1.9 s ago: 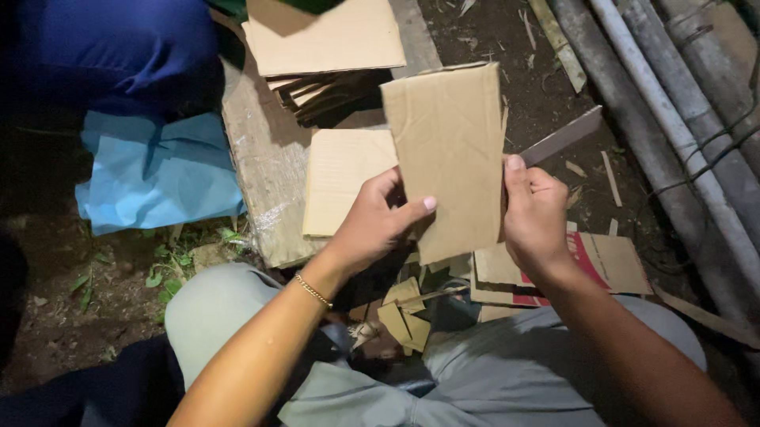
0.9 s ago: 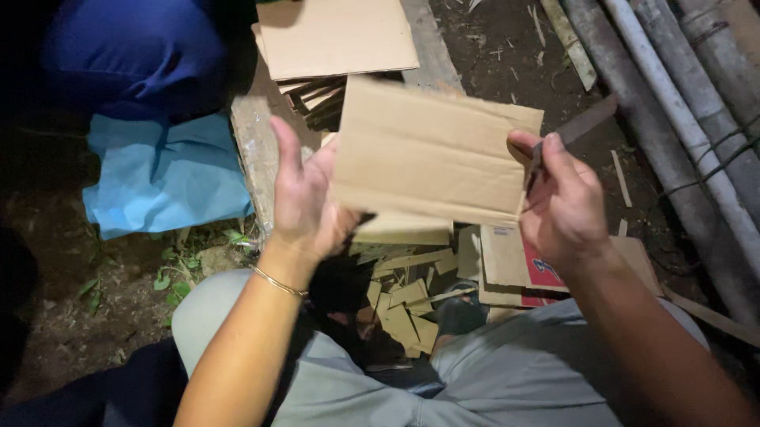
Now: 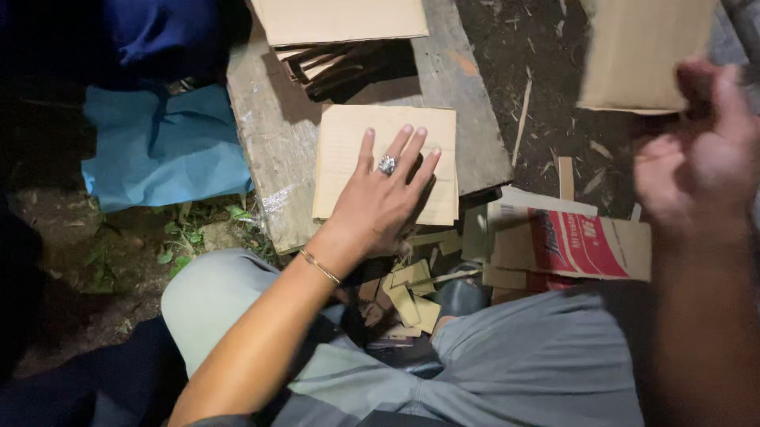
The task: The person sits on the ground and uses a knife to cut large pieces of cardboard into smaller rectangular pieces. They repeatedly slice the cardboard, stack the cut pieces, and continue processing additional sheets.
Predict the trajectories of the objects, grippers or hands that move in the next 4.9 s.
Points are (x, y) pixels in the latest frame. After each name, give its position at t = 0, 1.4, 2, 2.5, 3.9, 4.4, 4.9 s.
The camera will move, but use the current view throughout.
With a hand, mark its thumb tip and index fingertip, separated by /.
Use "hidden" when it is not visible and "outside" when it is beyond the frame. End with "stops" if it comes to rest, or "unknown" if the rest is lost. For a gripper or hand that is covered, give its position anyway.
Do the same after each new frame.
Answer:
knife: hidden hidden (548, 123) (570, 93) outside outside outside
plain creased cardboard piece: (647, 50) (605, 34) (459, 114) (458, 125) (458, 125) hidden hidden
cardboard pieces with pink markings: hidden hidden hidden hidden (544, 119) (393, 138) (393, 138)
flat stack of wide cardboard sheets: (387, 164) (322, 183) (339, 167) stops
tall stack of cut cardboard: (338, 30) (338, 30) (338, 30) (338, 30) (338, 30) (338, 30) (306, 49)
left hand: (405, 215)/(446, 136) (365, 212)/(379, 169) (380, 163)/(360, 134) (214, 38)/(250, 52) (264, 44)/(270, 50) (247, 35)/(289, 34) (302, 41)/(300, 30)
right hand: (738, 74)/(690, 72) (693, 67)/(653, 64) (523, 133)/(498, 144) (531, 119)/(508, 135) (583, 14)/(570, 40) outside/(447, 18) outside/(399, 28)

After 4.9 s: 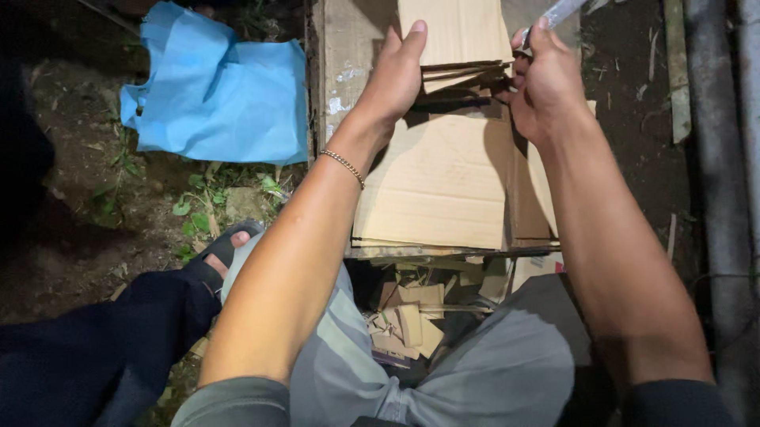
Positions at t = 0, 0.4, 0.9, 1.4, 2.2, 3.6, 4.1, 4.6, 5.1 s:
knife: (556, 14) (553, 24) (546, 135) (650, 107) (621, 149) outside outside outside outside
cardboard pieces with pink markings: (537, 184) (537, 184) (537, 184) (537, 184) (572, 183) (666, 193) (648, 212) (660, 213) (687, 220)
flat stack of wide cardboard sheets: (435, 184) (435, 184) (435, 184) (435, 184) (414, 161) (407, 178) stops
tall stack of cut cardboard: (456, 45) (456, 46) (449, 140) (417, 92) stops
left hand: (421, 27)/(415, 12) (416, 25)/outside (410, 137)/(398, 107) (471, 217)/(515, 200) (466, 201)/(479, 199) (532, 184)/(553, 155) (523, 193)/(525, 159) (539, 213)/(540, 188) (544, 209)/(546, 176)
right hand: (545, 20)/(519, 44) (547, 26)/(518, 47) (539, 143)/(509, 163) (627, 119)/(588, 135) (592, 169)/(573, 183) outside (711, 183)/(678, 132) outside outside/(733, 175)

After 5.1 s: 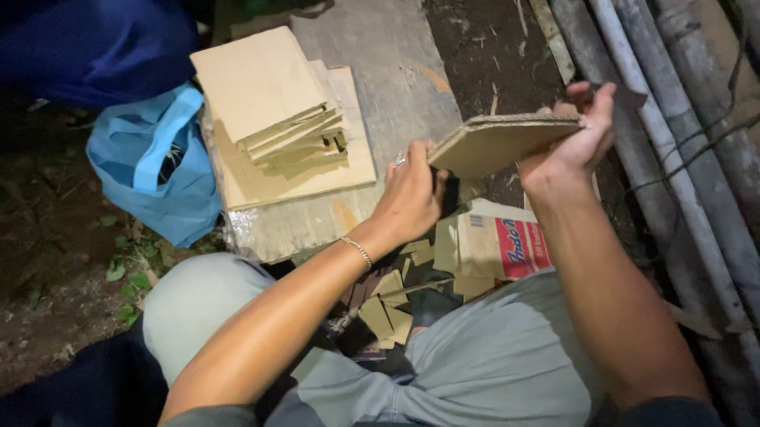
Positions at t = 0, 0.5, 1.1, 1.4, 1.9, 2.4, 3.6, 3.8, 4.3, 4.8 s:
knife: (629, 83) (666, 72) (734, 51) (651, 57) (589, 86) hidden (571, 79) (564, 77) (547, 73) (533, 70)
cardboard pieces with pink markings: (501, 142) (508, 142) (505, 134) (488, 122) (483, 131) (466, 144) (434, 162) (429, 150) (450, 104) (441, 98)
left hand: (443, 171)/(434, 142) (466, 148)/(452, 122) (444, 178)/(449, 118) (442, 171)/(444, 105) (473, 193)/(476, 196) (407, 161)/(386, 115) (376, 130)/(371, 128) (379, 131)/(375, 132) (496, 215)/(512, 169) (469, 166)/(465, 154)
right hand: (618, 84)/(581, 95) (608, 77)/(571, 100) (708, 53)/(629, 59) (581, 89)/(530, 90) (578, 99)/(537, 107) (523, 101)/(515, 104) (531, 106)/(504, 109) (497, 116)/(490, 106) (525, 65)/(516, 61) (509, 81)/(480, 90)

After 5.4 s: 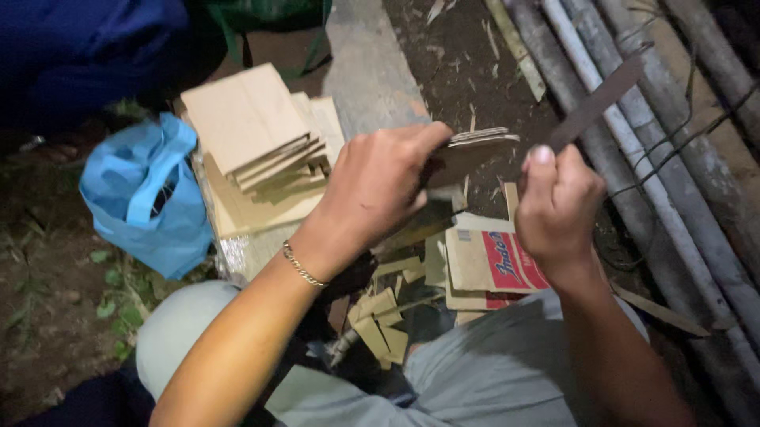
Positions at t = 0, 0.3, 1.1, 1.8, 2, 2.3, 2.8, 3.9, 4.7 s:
knife: (591, 107) (510, 133) (508, 114) (499, 138) (474, 164) (493, 145) (481, 165) (466, 173) (488, 128)
cardboard pieces with pink markings: (463, 157) (458, 165) (456, 170) (456, 159) (447, 158) (457, 163) (460, 158) (447, 161) (447, 162)
left hand: (417, 171)/(436, 143) (417, 172)/(424, 156) (418, 166)/(430, 152) (427, 155)/(432, 142) (426, 154)/(436, 135) (415, 153)/(437, 137) (419, 149)/(436, 133) (416, 147)/(432, 133) (414, 153)/(432, 131)
right hand: (544, 147)/(532, 172) (503, 174)/(514, 206) (498, 159)/(502, 180) (475, 174)/(476, 189) (466, 192)/(471, 205) (479, 179)/(485, 199) (469, 189)/(476, 199) (460, 200)/(466, 211) (469, 171)/(471, 185)

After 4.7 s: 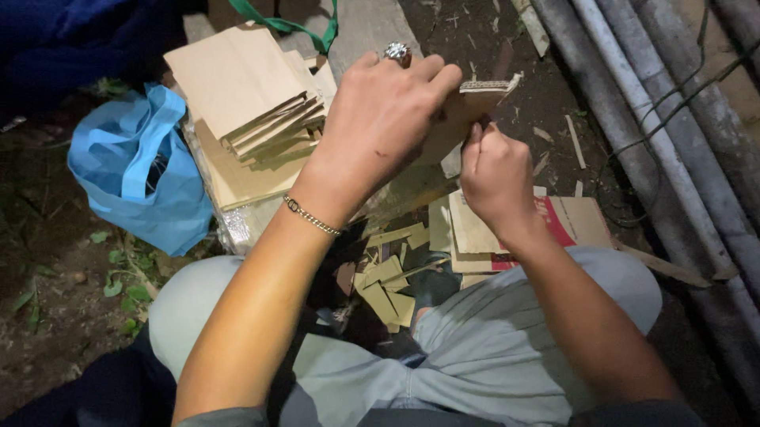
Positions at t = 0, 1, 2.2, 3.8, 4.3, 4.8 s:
knife: (496, 83) (475, 131) (471, 136) hidden hidden (526, 126)
cardboard pieces with pink markings: (457, 116) (453, 128) (445, 116) hidden hidden (436, 113)
left hand: (421, 108)/(442, 81) (432, 101)/(438, 87) (437, 92)/(440, 81) unknown
right hand: (475, 130)/(476, 146) (468, 154)/(472, 173) (464, 165)/(461, 159) (453, 146)/(457, 159) (445, 168)/(454, 175) (507, 150)/(504, 181)

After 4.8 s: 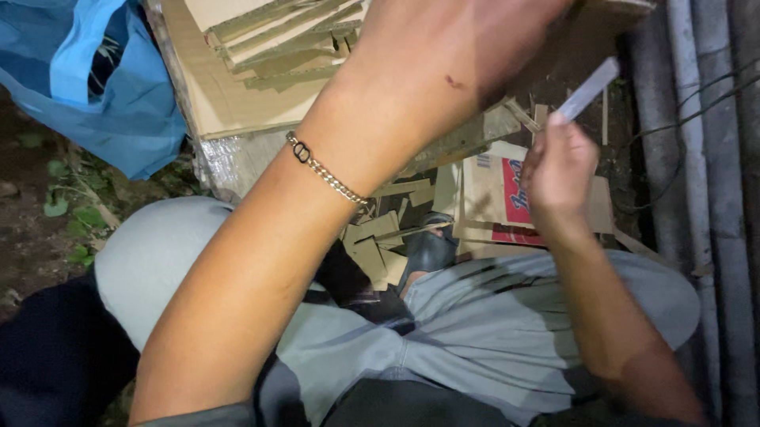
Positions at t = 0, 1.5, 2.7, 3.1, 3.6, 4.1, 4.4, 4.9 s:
knife: (587, 91) (623, 39) (579, 49) (641, 63) (701, 22) hidden hidden hidden
plain creased cardboard piece: hidden (497, 143) (448, 90) outside (526, 100) (647, 63) (697, 73) (648, 75)
cardboard pieces with pink markings: (582, 36) (476, 221) (459, 144) (483, 70) (483, 70) (475, 96) (493, 18) (454, 41)
left hand: (531, 26)/(543, 6) (466, 122)/(433, 98) (409, 77)/(401, 54) (422, 60)/(426, 48) (467, 171)/(482, 142) (410, 89)/(407, 60) (448, 51)/(422, 48) (460, 127)/(478, 110)
right hand: (556, 116)/(542, 152) (551, 89)/(521, 105) (530, 76)/(504, 87) (611, 61)/(577, 80) (646, 56)/(617, 93) outside/(732, 108) outside/(755, 128) outside/(727, 130)

